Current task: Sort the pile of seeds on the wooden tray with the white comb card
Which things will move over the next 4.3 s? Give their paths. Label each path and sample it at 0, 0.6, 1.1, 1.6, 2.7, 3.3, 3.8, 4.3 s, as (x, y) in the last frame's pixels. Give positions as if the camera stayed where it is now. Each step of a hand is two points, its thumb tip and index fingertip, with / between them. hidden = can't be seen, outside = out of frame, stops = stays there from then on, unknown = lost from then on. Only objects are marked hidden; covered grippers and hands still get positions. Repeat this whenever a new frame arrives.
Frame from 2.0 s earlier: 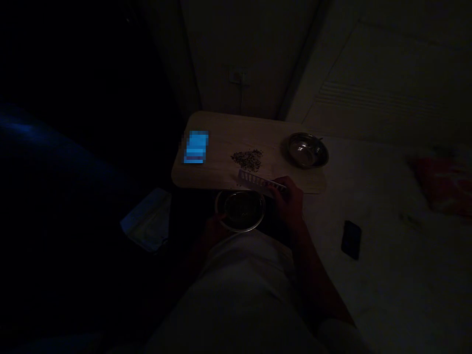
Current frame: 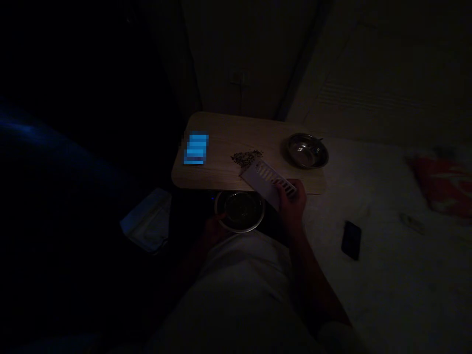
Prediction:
white comb card: (268, 183) (267, 190) (269, 186) (267, 183) (263, 181) (258, 179) (255, 190) (263, 189)
right hand: (278, 184)/(281, 188) (278, 187)/(284, 192) (280, 184)/(284, 190) (279, 183)/(283, 188) (274, 182)/(278, 186) (269, 182)/(272, 185) (264, 191)/(266, 191) (273, 188)/(278, 191)

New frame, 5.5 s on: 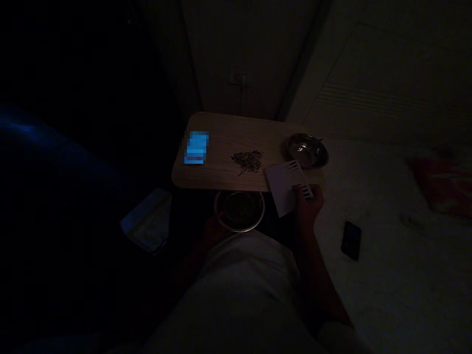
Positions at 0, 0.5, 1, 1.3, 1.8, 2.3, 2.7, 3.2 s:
right hand: (299, 186)/(303, 191) (297, 186)/(301, 191) (295, 185)/(299, 189) (292, 186)/(295, 189) (289, 187)/(294, 190) (294, 186)/(298, 189) (298, 184)/(301, 188) (300, 184)/(304, 188)

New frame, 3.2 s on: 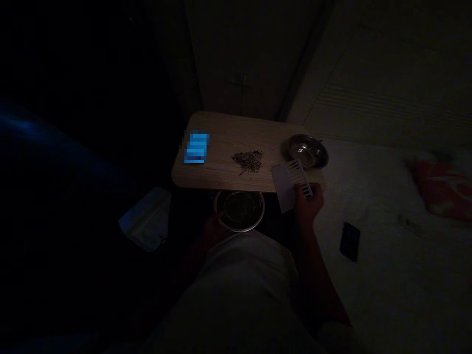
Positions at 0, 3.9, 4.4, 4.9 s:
white comb card: (291, 185) (284, 167) (280, 170) (274, 171)
left hand: (222, 213)/(228, 207) (228, 218)/(234, 215) stops
right hand: (299, 185)/(303, 189) (292, 177)/(290, 170) (285, 182)/(286, 172) (280, 184)/(279, 173)

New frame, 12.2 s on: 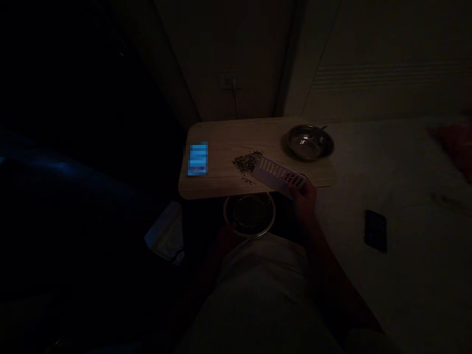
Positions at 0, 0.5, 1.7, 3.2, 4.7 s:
white comb card: (278, 176) (273, 179) (260, 174) (281, 179) (282, 179)
right hand: (289, 184)/(290, 177) (284, 185)/(284, 178) (272, 179)/(271, 174) (293, 185)/(294, 181) (295, 180)/(297, 180)

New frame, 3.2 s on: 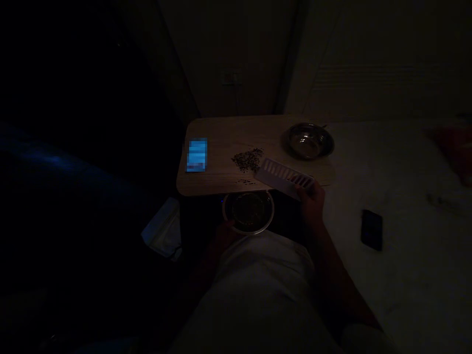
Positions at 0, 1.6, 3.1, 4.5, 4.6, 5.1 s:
right hand: (295, 185)/(296, 181) (297, 179)/(299, 180) (293, 183)/(299, 183) (282, 186)/(289, 188) (285, 185)/(292, 186) (291, 184)/(298, 185)

